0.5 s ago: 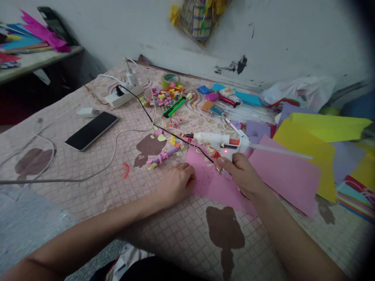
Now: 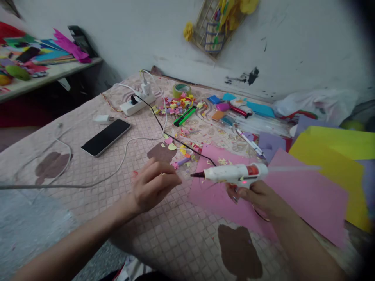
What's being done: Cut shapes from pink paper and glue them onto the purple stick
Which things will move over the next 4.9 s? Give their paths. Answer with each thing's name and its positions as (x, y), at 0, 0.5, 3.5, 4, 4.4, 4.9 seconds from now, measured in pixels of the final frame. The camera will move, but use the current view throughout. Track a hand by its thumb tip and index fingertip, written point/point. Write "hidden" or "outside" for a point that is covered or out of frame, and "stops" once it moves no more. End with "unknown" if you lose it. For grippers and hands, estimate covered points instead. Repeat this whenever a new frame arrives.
white hot glue gun: (239, 173) (234, 179) hidden hidden hidden (229, 136)
left hand: (178, 180)/(181, 182) (171, 184)/(179, 185) (158, 168)/(159, 172) (159, 170)/(159, 172) (159, 170)/(158, 173) (154, 172)/(155, 169)
right hand: (237, 189)/(228, 191) (231, 196)/(225, 196) unknown

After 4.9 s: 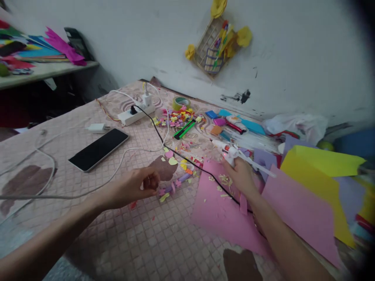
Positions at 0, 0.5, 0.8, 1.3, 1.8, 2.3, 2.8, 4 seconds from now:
white hot glue gun: (230, 152) (208, 160) stops
decorated purple stick: (175, 184) (175, 184) (175, 184) (174, 186) (176, 184) (172, 189) (169, 189) (168, 191)
right hand: (223, 159)/(223, 161) (221, 166)/(222, 156) (220, 165)/(221, 156) (172, 199)/(165, 198) (177, 202)/(162, 198) (171, 196)/(164, 191) (169, 190)/(161, 189) (167, 190)/(164, 196)

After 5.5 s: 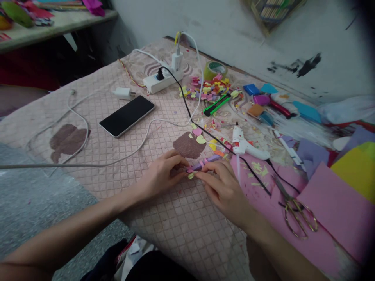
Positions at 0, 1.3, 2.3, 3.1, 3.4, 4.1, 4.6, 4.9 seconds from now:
decorated purple stick: (201, 164) (195, 169) (204, 163) (207, 167) stops
small pink paper cutout: (190, 169) (190, 169) (189, 168) (194, 176) stops
left hand: (187, 172)/(189, 169) (187, 171)/(189, 169) (180, 174)/(187, 166) (188, 181)/(193, 177) (190, 180)/(193, 176) (191, 177)/(193, 177) (189, 177)/(192, 178) (191, 178)/(193, 175)
right hand: (207, 180)/(194, 175) (199, 176)/(191, 171) (222, 175)/(218, 171) (218, 180)/(213, 175) (211, 188)/(203, 180) (211, 190)/(200, 180) stops

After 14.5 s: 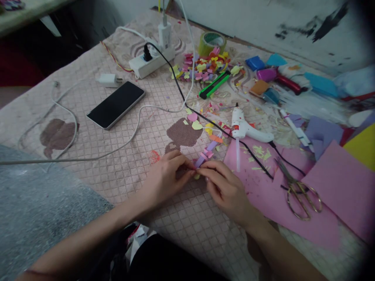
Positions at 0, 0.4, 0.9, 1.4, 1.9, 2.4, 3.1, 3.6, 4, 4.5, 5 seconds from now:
left hand: (192, 171)/(193, 171) (190, 171)/(194, 171) (193, 171)/(194, 170) (194, 171)/(196, 171) (195, 172)/(198, 172) (195, 173)/(198, 173) (193, 177)/(199, 176) (189, 176)/(193, 174) (177, 167)/(180, 168) (164, 162)/(152, 176) (178, 166)/(177, 163)
right hand: (210, 180)/(195, 172) (212, 178)/(197, 170) (211, 177)/(199, 165) (209, 176)/(199, 166) (209, 175)/(199, 165) (209, 176)/(198, 166) (210, 176)/(198, 166) (210, 175)/(198, 166) (212, 176)/(199, 166) (242, 189)/(230, 180) (214, 170)/(203, 168)

